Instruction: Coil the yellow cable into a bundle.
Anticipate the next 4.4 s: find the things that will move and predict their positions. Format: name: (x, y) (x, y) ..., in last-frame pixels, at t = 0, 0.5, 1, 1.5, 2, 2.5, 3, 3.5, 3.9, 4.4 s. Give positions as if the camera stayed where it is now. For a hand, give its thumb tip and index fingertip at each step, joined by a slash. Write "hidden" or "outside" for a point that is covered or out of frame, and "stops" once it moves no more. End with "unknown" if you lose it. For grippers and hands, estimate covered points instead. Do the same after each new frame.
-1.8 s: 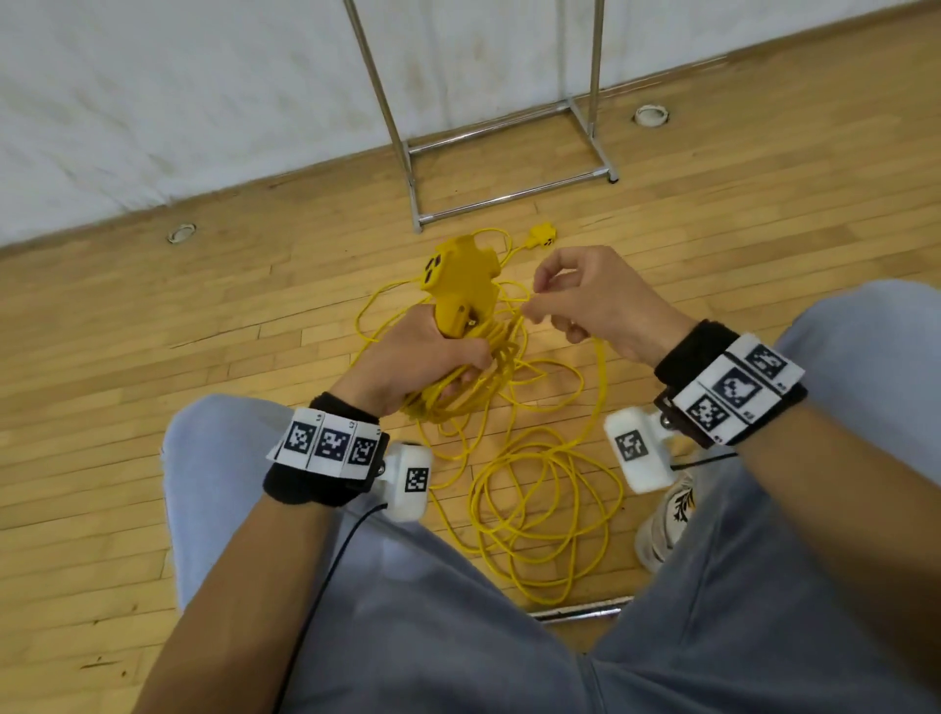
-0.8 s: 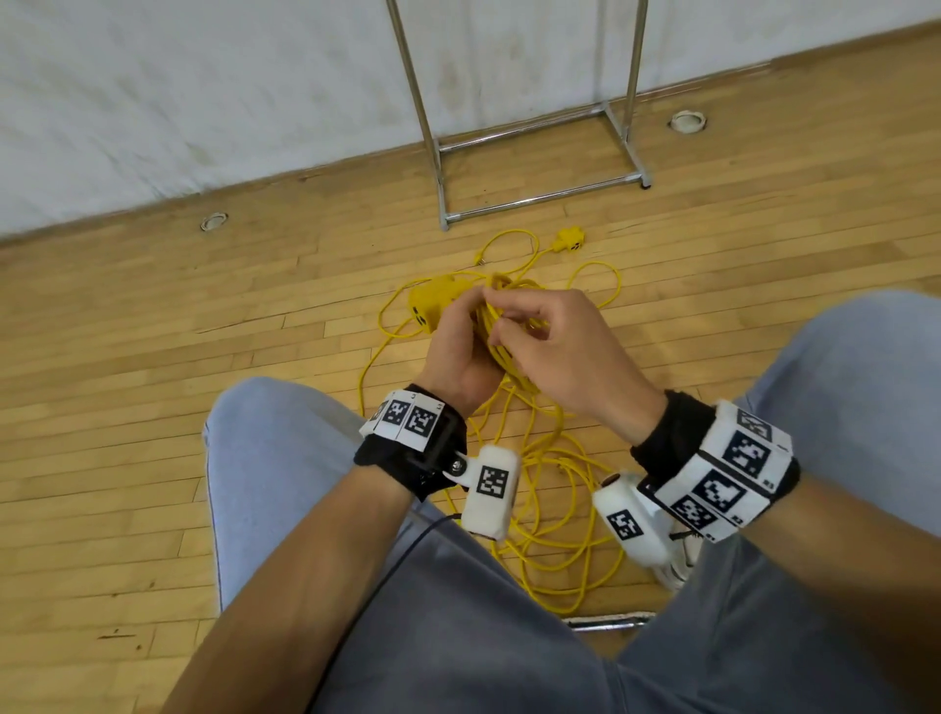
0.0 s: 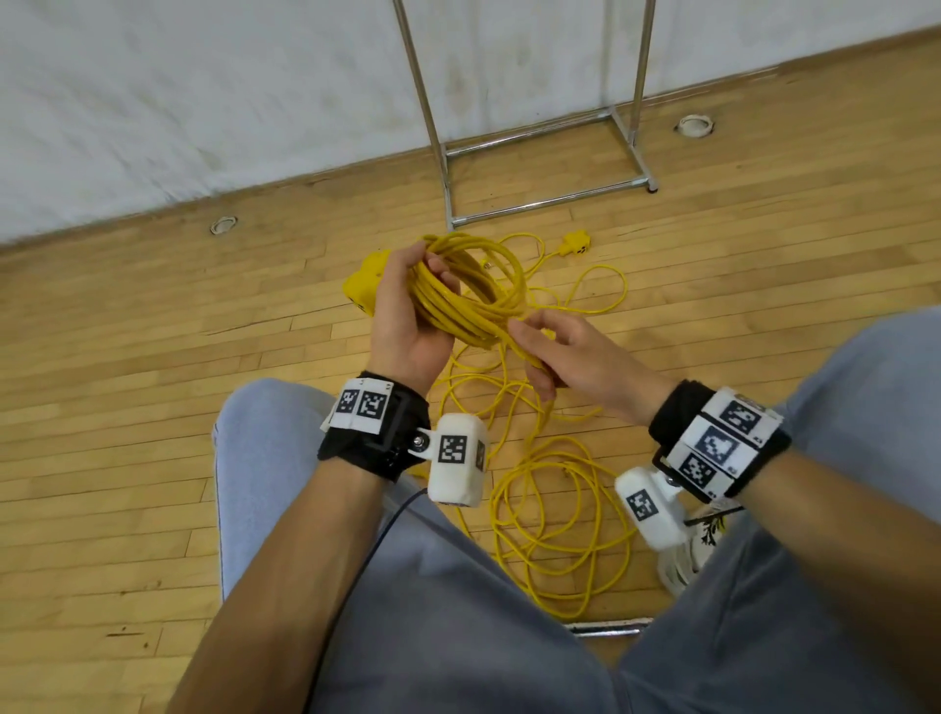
yellow extension cable with socket head: (468, 302) (496, 322) (500, 400) (475, 404) (502, 409) (522, 396) (508, 364) (473, 331) (467, 334) (475, 440)
left hand: (433, 246)/(434, 253) (465, 284)/(453, 283) (496, 398)/(481, 381) (457, 382)/(444, 375) (527, 400)/(524, 389) (546, 371)/(534, 377) (502, 349)/(511, 352) (449, 276)/(448, 287) (433, 300)/(417, 307) (501, 426)/(488, 423)
right hand: (508, 321)/(516, 346) (547, 359)/(569, 395) (548, 331)/(562, 359) (558, 339)/(588, 376) (523, 325)/(525, 342) (545, 337)/(561, 364) (505, 366)/(505, 343) (490, 402)/(512, 443) (546, 402)/(576, 420) (524, 382)/(520, 374)

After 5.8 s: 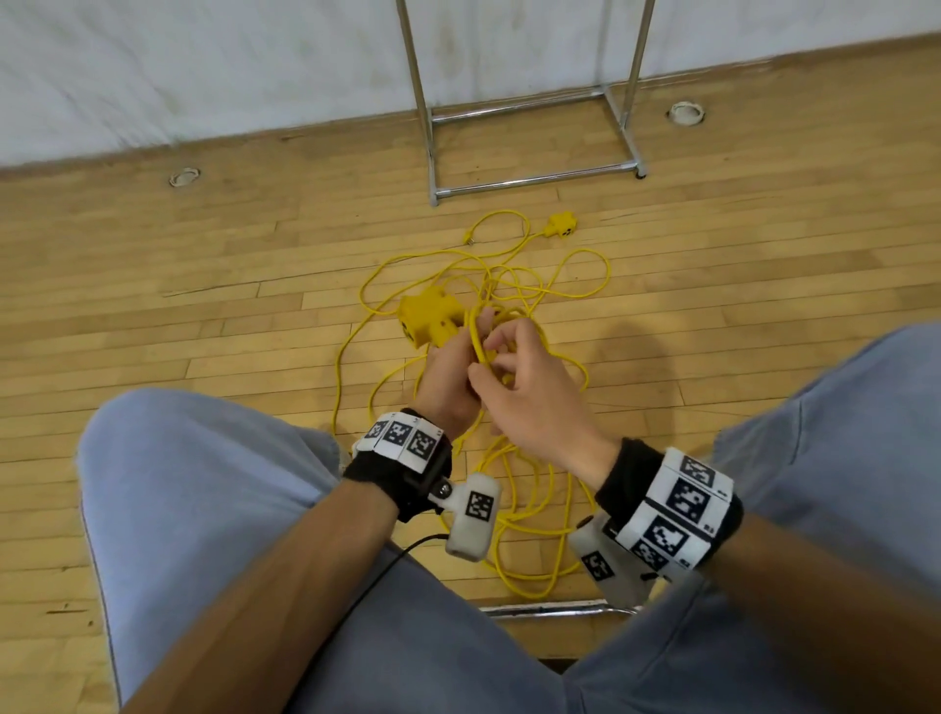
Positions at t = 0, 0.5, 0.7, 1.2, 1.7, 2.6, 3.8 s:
yellow extension cable with socket head: (479, 342) (471, 321) (453, 304) (461, 314) (466, 361) (486, 372) (483, 329)
left hand: (482, 345)/(475, 331) (459, 290)/(461, 296) (421, 258)/(429, 267) (420, 263)/(416, 273) (464, 324)/(444, 322) (517, 340)/(505, 353) (476, 342)/(490, 336)
right hand: (472, 362)/(489, 351) (474, 357)/(485, 404) (472, 355)/(504, 420) (534, 338)/(544, 366) (526, 353)/(538, 386) (509, 297)/(508, 314) (456, 348)/(464, 328)

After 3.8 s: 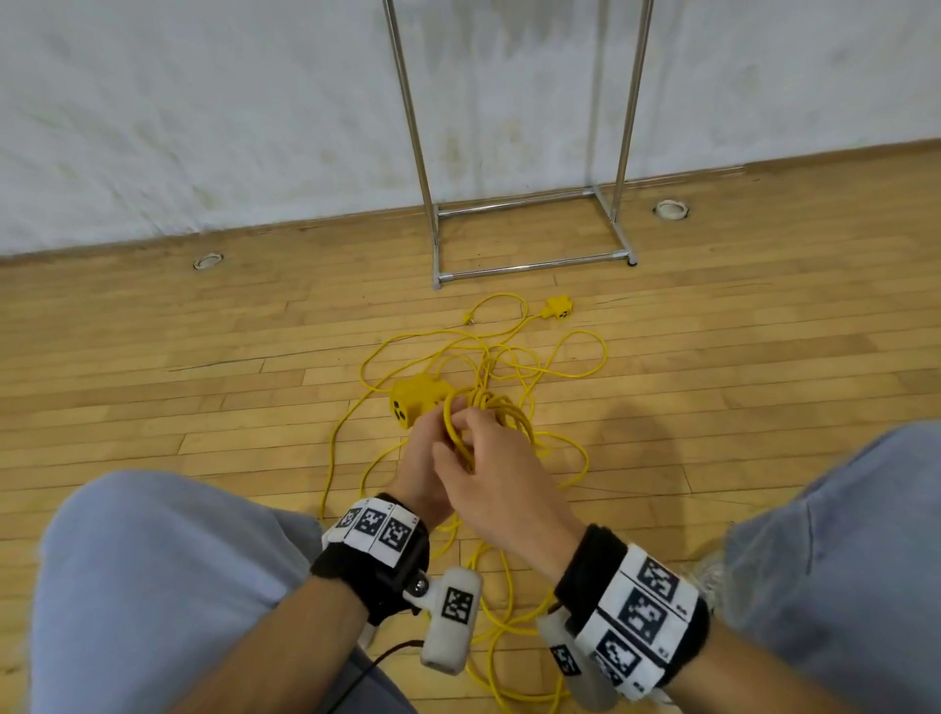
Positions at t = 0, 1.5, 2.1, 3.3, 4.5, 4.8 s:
yellow extension cable with socket head: (468, 415) (482, 452) (488, 471) (469, 401) (391, 395) (415, 446)
left hand: (463, 428)/(475, 422) (504, 432)/(484, 437) (524, 455)/(495, 456) (460, 408)/(473, 404) (343, 358)/(349, 360) (395, 415)/(391, 418)
right hand: (437, 436)/(448, 415) (535, 408)/(569, 405) (593, 397)/(597, 398) (454, 420)/(464, 391) (515, 427)/(560, 426) (520, 395)/(534, 381)

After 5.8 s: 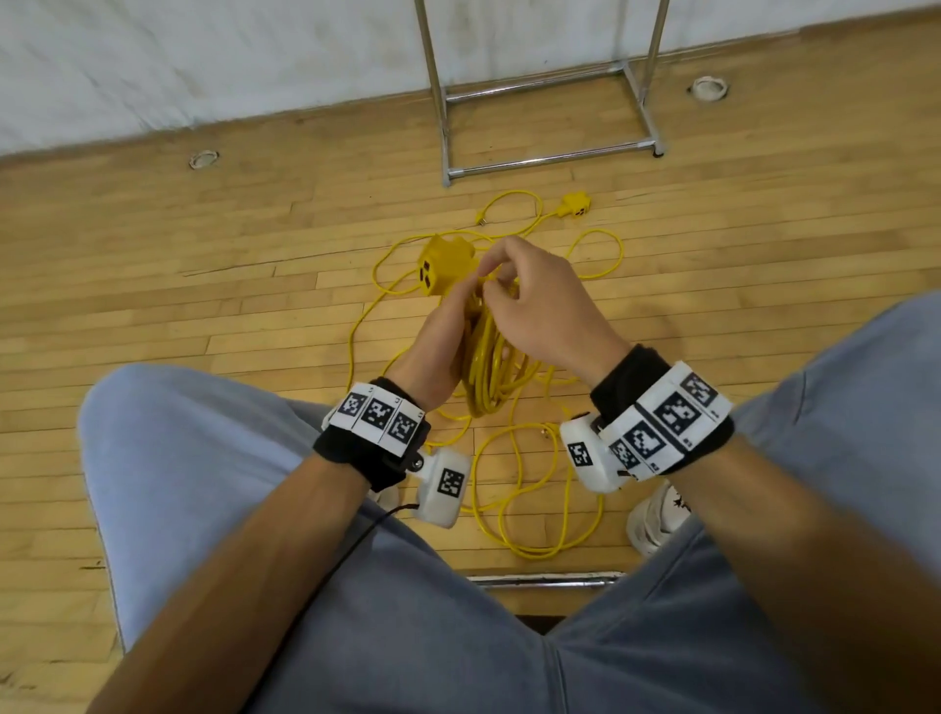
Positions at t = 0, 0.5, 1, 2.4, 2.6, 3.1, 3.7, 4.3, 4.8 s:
yellow extension cable with socket head: (488, 353) (458, 316) (447, 295) (468, 369) (473, 367) (440, 311) (459, 283) (449, 259) (421, 284)
left hand: (488, 273)/(524, 300) (477, 301)/(467, 313) (439, 265)/(449, 274) (483, 361)/(473, 348) (498, 353)/(489, 348) unknown
right hand: (490, 278)/(481, 271) (447, 332)/(450, 314) (452, 332)/(456, 318) (531, 327)/(532, 307) (505, 288)/(510, 291) (426, 310)/(455, 298) (453, 335)/(492, 355) (490, 377)/(524, 382) (424, 335)/(428, 372)

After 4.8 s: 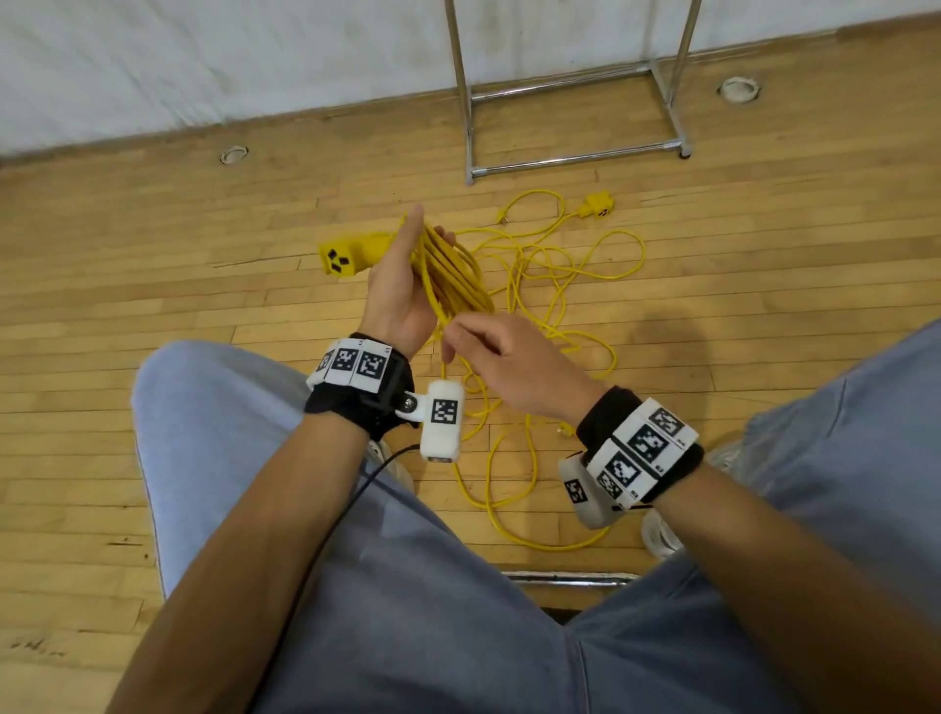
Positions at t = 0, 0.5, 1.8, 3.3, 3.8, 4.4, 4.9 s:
yellow extension cable with socket head: (448, 277) (473, 268) (487, 371) (488, 296) (477, 303) (468, 288) (452, 258)
left hand: (433, 215)/(436, 238) (428, 214)/(439, 225) (515, 327)/(502, 348) (488, 307)/(506, 307) unknown
right hand: (450, 327)/(453, 363) (494, 369)/(528, 401) (499, 270)/(508, 290) (466, 294)/(479, 268) (459, 299)/(489, 268) (483, 303)/(481, 335) (509, 381)/(548, 399)

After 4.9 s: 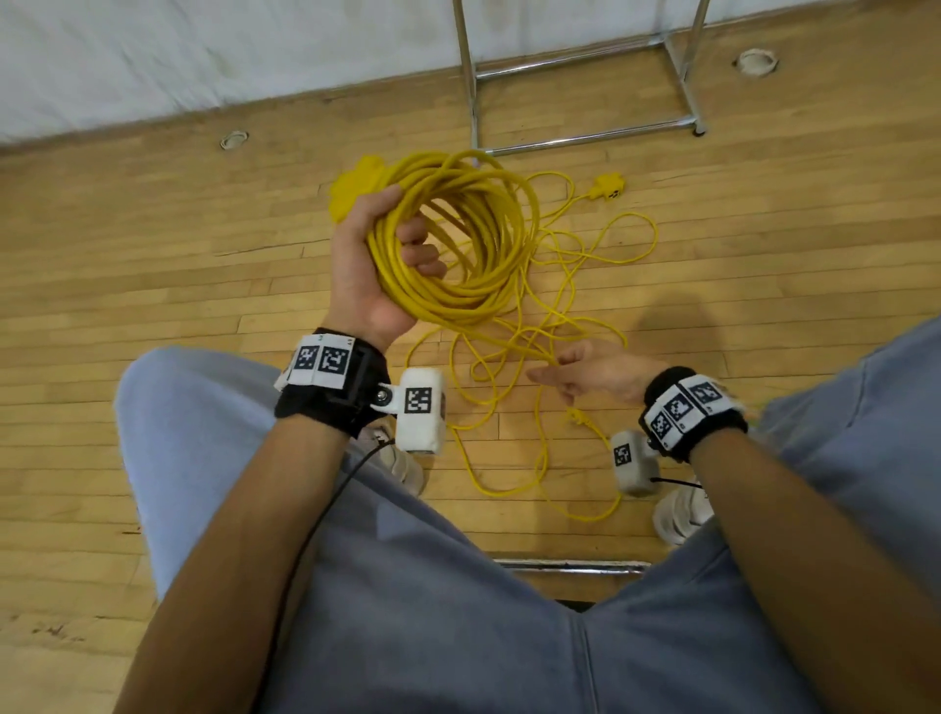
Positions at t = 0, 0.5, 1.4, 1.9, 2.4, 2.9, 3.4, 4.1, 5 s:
yellow extension cable with socket head: (463, 243) (481, 347) (532, 356) (521, 362) (530, 278) (466, 258) (426, 223) (505, 358) (476, 281)
left hand: (406, 197)/(430, 203) (488, 307)/(488, 321) (536, 281)/(546, 325) (512, 272)/(492, 306) (526, 329)/(536, 289) (433, 210)/(443, 222) (355, 182)/(379, 193) (525, 342)/(514, 346) (482, 263)/(486, 279)
right hand: (521, 371)/(563, 389) (582, 308)/(594, 307) (529, 254)/(549, 259) (488, 267)/(514, 263) (441, 319)/(468, 255) (463, 298)/(470, 335) (547, 322)/(563, 374) (577, 256)/(581, 292) (463, 282)/(453, 265)

